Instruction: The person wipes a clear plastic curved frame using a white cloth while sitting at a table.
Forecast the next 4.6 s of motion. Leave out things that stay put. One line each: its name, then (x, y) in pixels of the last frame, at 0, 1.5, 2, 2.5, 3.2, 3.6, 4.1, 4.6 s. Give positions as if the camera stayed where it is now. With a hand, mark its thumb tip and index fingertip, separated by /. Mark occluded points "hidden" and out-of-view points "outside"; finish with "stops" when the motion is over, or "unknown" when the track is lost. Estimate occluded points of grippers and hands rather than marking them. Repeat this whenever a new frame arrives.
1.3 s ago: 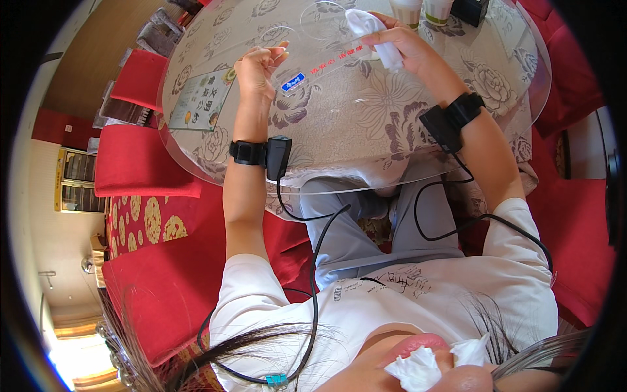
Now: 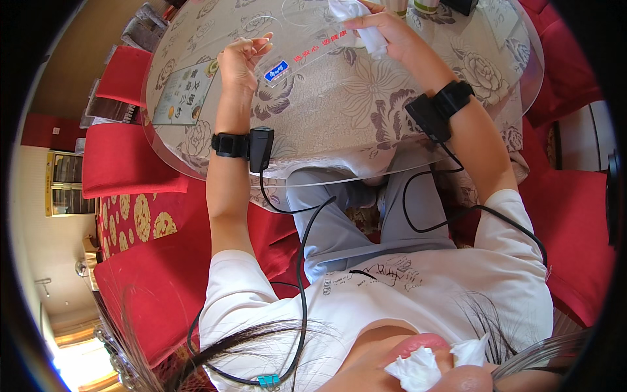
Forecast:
right hand: (346, 23)/(337, 5) (364, 6)/(353, 3) (350, 13)/(343, 8) (348, 16)/(342, 8) (345, 17)/(342, 7) (347, 18)/(344, 8) (347, 17)/(345, 7) (349, 21)/(346, 12)

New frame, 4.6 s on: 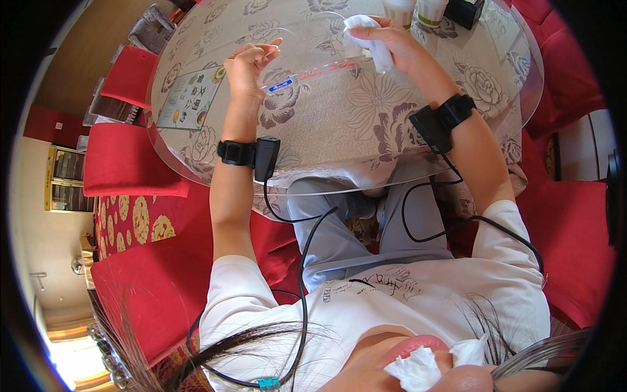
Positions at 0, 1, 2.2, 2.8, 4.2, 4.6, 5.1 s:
clear plastic holder with blue logo and red text: (306, 53) (287, 39) (299, 49) (294, 44) (296, 48) (295, 46) (287, 42)
white cloth: (368, 40) (379, 33) (363, 38) (362, 33) (361, 35) (360, 37) (370, 31)
left hand: (260, 53)/(263, 57) (244, 53)/(245, 53) (253, 55)/(252, 59) (250, 57)/(254, 55) (260, 58)/(258, 60) (256, 58)/(252, 59) (249, 56)/(248, 58)
right hand: (354, 34)/(351, 25) outside/(381, 6) (352, 29)/(351, 21) (353, 31)/(347, 19) (346, 35)/(344, 23) (347, 33)/(344, 22) (380, 7)/(369, 8)

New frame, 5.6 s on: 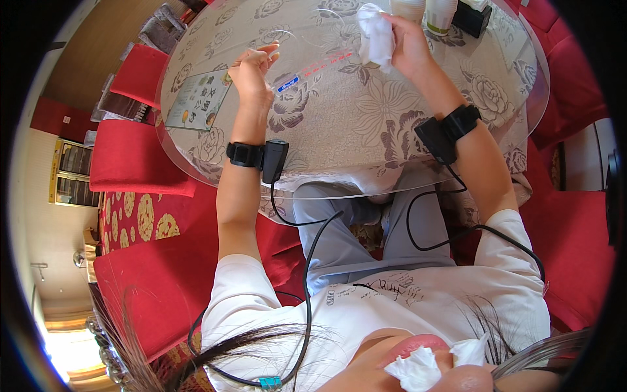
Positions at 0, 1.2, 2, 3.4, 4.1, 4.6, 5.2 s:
clear plastic holder with blue logo and red text: (304, 50) (310, 57) (286, 39) (301, 40) (290, 44) (301, 57) (335, 72)
left hand: (262, 55)/(262, 61) (274, 59)/(273, 66) (251, 55)/(252, 54) (264, 35)/(286, 26) (248, 43)/(277, 34) (262, 48)/(292, 30) (299, 62)/(302, 31)
right hand: (388, 15)/(373, 13) (362, 26)/(355, 28) (382, 11)/(368, 15) (377, 14)/(363, 19) (384, 13)/(369, 13) (374, 14)/(377, 9) (367, 21)/(365, 7)

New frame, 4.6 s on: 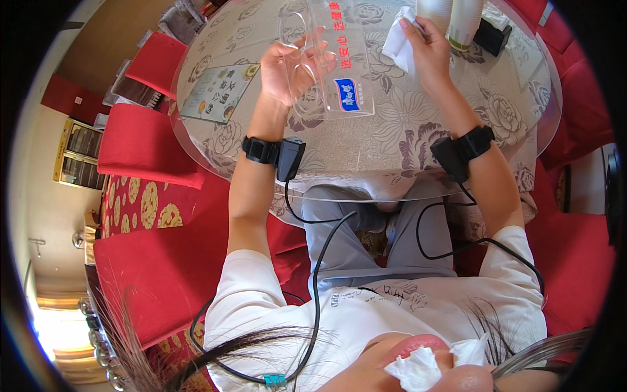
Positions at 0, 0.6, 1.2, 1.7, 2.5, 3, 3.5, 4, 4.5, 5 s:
clear plastic holder with blue logo and red text: (328, 59) (359, 77) (363, 86) (357, 85) (349, 81) (362, 98) (362, 95) (358, 93) (337, 69) (316, 52)
white cloth: (401, 41) (392, 43) (389, 55) (384, 61) (384, 62) (385, 68) (380, 63) (386, 64) (372, 68) (371, 79)
left hand: (290, 46)/(321, 32) (325, 64)/(329, 33) (331, 84)/(343, 38) (325, 78)/(332, 35) (313, 74)/(311, 31) (330, 83)/(348, 49) (325, 80)/(334, 48) (322, 78)/(323, 58) (307, 66)/(298, 53) (287, 61)/(283, 49)
right hand: (402, 25)/(404, 20) (395, 31)/(394, 17) (376, 47)/(375, 43) (371, 50)/(370, 44) (383, 41)/(367, 37) (377, 45)/(365, 32) (373, 64)/(361, 32) (384, 38)/(369, 34) (368, 86)/(354, 37) (368, 92)/(352, 37)

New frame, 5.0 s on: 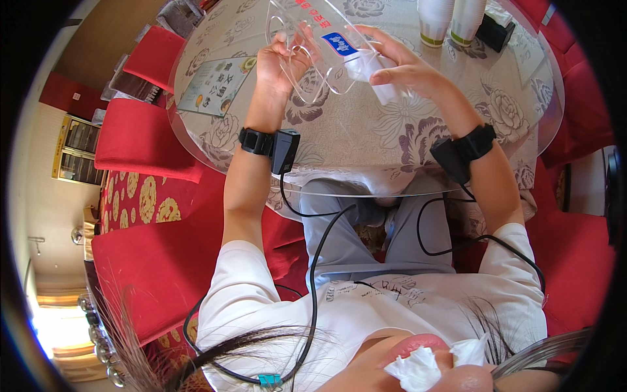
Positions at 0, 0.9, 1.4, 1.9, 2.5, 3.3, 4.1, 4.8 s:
clear plastic holder with blue logo and red text: (315, 44) (350, 24) (355, 29) (353, 29) (352, 23) (364, 25) (369, 29) (351, 47)
white cloth: (371, 72) (391, 60) (390, 61) (392, 62) (390, 59) (394, 61) (397, 59) (404, 66)
left hand: (286, 53)/(281, 41) (287, 24)/(315, 28) (314, 33)/(316, 42) (318, 34)/(319, 51) (317, 33)/(314, 55) (322, 38)/(330, 53) (324, 45)/(329, 58) (308, 32)/(358, 50)
right hand: (368, 84)/(352, 29) (401, 15)/(374, 17) (400, 17)/(372, 24) (398, 19)/(371, 28) (406, 16)/(377, 25) (417, 21)/(389, 28) (420, 20)/(403, 16) (406, 27)/(389, 43)

